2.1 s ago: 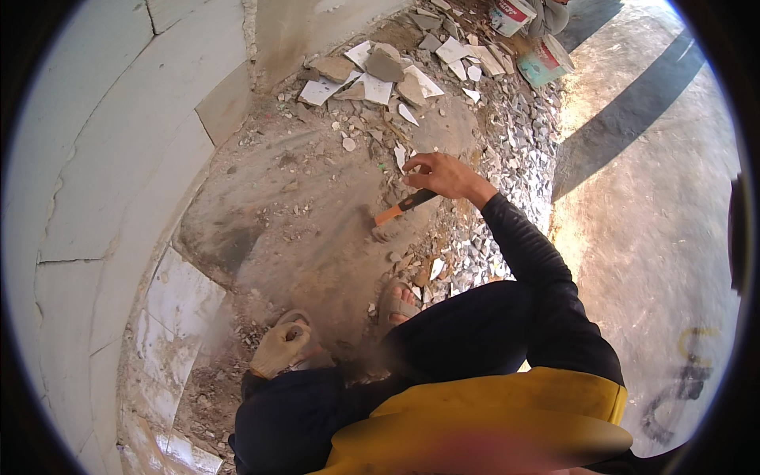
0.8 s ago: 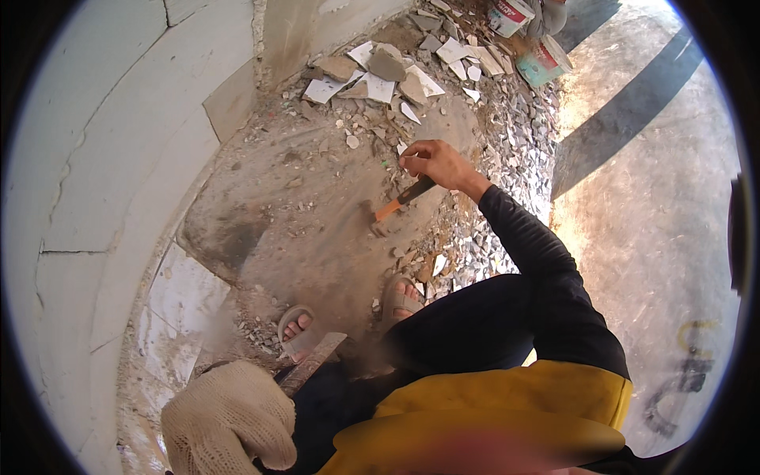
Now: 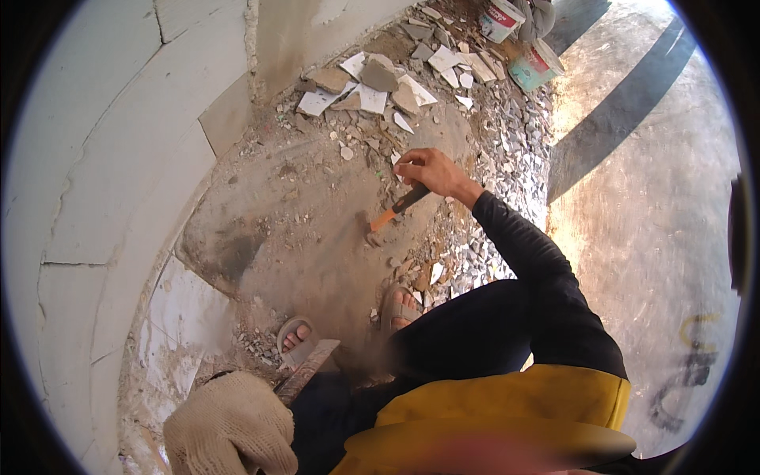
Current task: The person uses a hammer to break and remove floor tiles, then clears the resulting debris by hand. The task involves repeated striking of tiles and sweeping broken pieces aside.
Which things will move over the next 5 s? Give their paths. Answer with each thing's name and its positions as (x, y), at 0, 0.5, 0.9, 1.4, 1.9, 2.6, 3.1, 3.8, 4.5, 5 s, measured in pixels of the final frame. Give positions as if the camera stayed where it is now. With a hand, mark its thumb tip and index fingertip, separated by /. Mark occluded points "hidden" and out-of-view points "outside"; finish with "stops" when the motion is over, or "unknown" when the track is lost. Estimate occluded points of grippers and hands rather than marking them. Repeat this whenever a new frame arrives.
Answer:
claw hammer with orange and black handle: (391, 213) (394, 213) (395, 216) (393, 215) (392, 214) (404, 211) (413, 234) (377, 272) (349, 290) (344, 293)
metal chisel: (299, 375) (254, 416) (264, 282) (263, 275) (282, 284) (288, 281) (289, 270) (287, 260) (284, 258) (281, 262)
left hand: outside (265, 425)/(281, 419) (283, 267)/(279, 256) (272, 260)/(269, 250) (297, 273)/(295, 267) (312, 280)/(314, 272) (314, 266)/(316, 259) (305, 252)/(306, 241) (299, 256)/(297, 241) (298, 256)/(296, 239)
right hand: (397, 170)/(402, 173) (402, 174)/(404, 175) (406, 177)/(409, 179) (403, 172)/(404, 174) (401, 170)/(402, 173) (421, 175)/(421, 172) (434, 248)/(424, 232) (373, 284)/(370, 302) (349, 293)/(346, 323) (341, 296)/(341, 324)

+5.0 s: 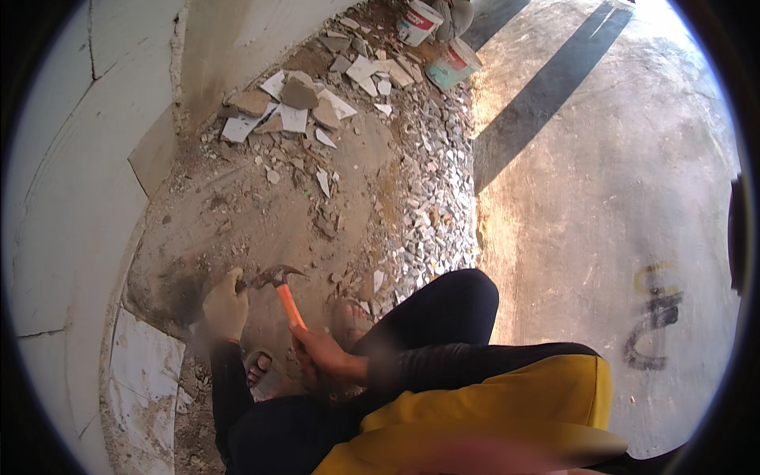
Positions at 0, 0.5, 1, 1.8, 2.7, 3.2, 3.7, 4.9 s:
right hand: (292, 321)/(298, 348) (290, 325)/(298, 352) (290, 329)/(301, 354) (289, 331)/(299, 356) (283, 339)/(293, 354) stops

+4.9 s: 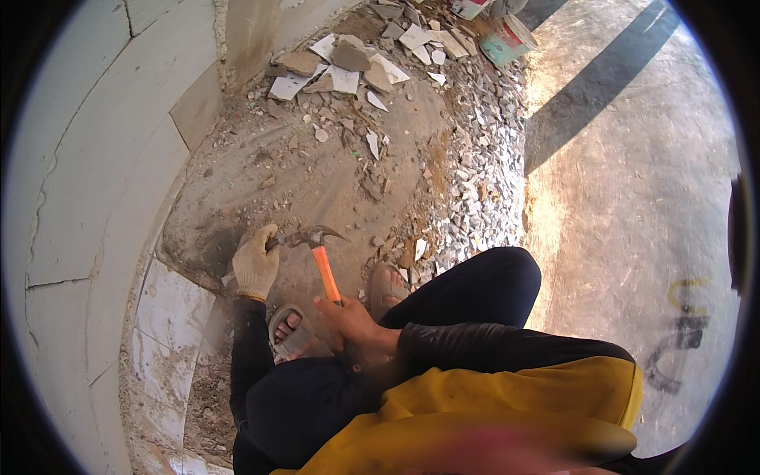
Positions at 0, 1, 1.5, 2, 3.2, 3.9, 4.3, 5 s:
claw hammer with orange and black handle: (329, 283) (331, 287) (331, 284) (325, 278) (402, 187) (363, 252) (392, 220) (332, 249)
metal chisel: (256, 254) (258, 256) (257, 255) (253, 252) (262, 238) (275, 256) (250, 243) (250, 246)
left hand: (273, 245)/(271, 226) (278, 246)/(276, 228) (277, 247)/(275, 229) (273, 243)/(270, 226) (279, 226)/(275, 212) (300, 252)/(301, 239) (273, 224)/(268, 213) (274, 225)/(269, 215)
right hand: (315, 299)/(325, 316) (315, 300)/(325, 318) (317, 296)/(329, 314) (317, 292)/(323, 304) (406, 204)/(419, 218) (366, 257)/(358, 280) (392, 216)/(378, 238) (327, 252)/(333, 273)

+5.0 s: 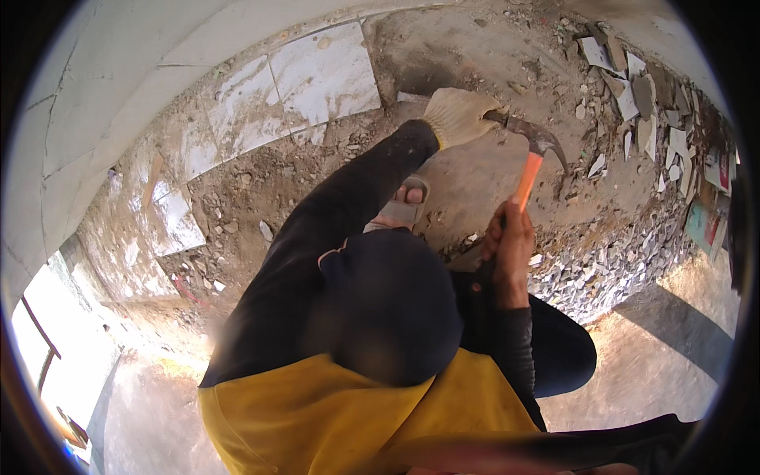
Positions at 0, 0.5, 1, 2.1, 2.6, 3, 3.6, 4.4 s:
claw hammer with orange and black handle: (521, 197) (552, 200) (590, 217) (629, 261) (631, 261) (602, 227) (617, 250) (589, 214)
right hand: (516, 194)/(499, 211) (545, 200)/(528, 216) (584, 215)/(569, 228) (637, 243)/(621, 245) (643, 249)/(626, 249) (605, 214)/(593, 221) (622, 234)/(605, 227) (593, 204)/(577, 210)

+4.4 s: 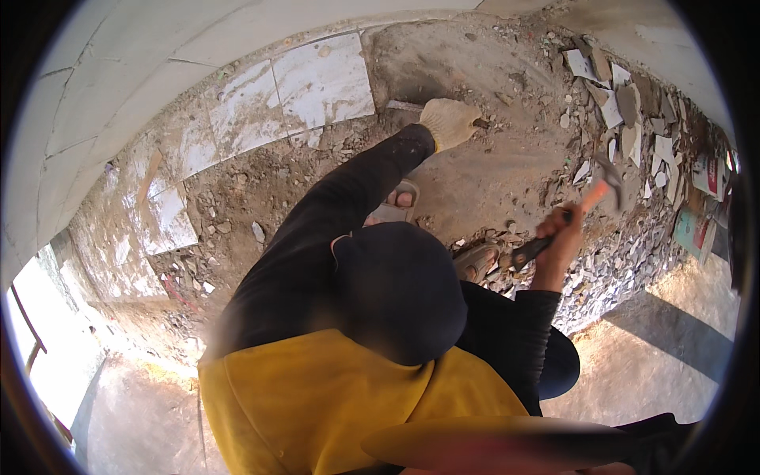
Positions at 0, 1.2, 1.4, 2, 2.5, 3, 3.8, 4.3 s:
claw hammer with orange and black handle: (574, 215) (552, 208) (550, 206) (540, 194) (530, 193) (539, 198) (483, 201) (482, 200)
metal chisel: (442, 114) (453, 147) (433, 124) (451, 179) (421, 187) (434, 124) stops
left hand: (472, 127)/(476, 119) (481, 171)/(480, 164) (474, 145)/(473, 137) (476, 188)/(480, 180) (452, 207)/(456, 196) (466, 136)/(466, 125) (461, 139)/(458, 130) (459, 139)/(455, 130)
right hand: (577, 205)/(562, 212) (559, 196)/(539, 202) (557, 195)/(537, 202) (543, 189)/(522, 196) (533, 188)/(513, 195) (551, 197)/(526, 201) (536, 200)/(517, 210) (510, 192)/(494, 204)

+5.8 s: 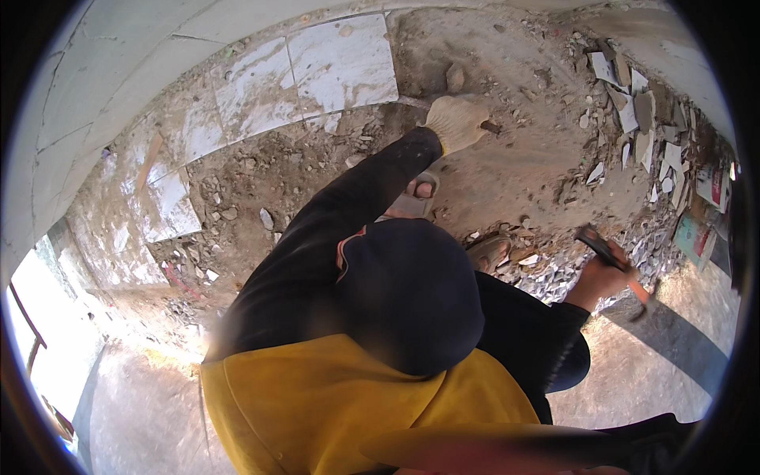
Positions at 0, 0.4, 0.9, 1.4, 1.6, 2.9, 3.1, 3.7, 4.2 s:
claw hammer with orange and black handle: (623, 271) (637, 274) (604, 230) (553, 208) (650, 277) (645, 259) (660, 298) (594, 218) (542, 195)
left hand: (481, 130)/(476, 121) (478, 127)/(475, 122) (475, 125)/(472, 121) (476, 125)/(473, 120) (477, 124)/(474, 119) (463, 151)/(470, 99) (468, 156)/(472, 100) (467, 163)/(469, 98) (466, 158)/(464, 91)
right hand: (634, 255)/(618, 247) (651, 260)/(636, 267) (605, 234)/(594, 244) (550, 211)/(540, 219) (651, 265)/(642, 272) (646, 249)/(641, 242) (676, 285)/(664, 281) (563, 205)/(549, 198) (522, 189)/(521, 193)

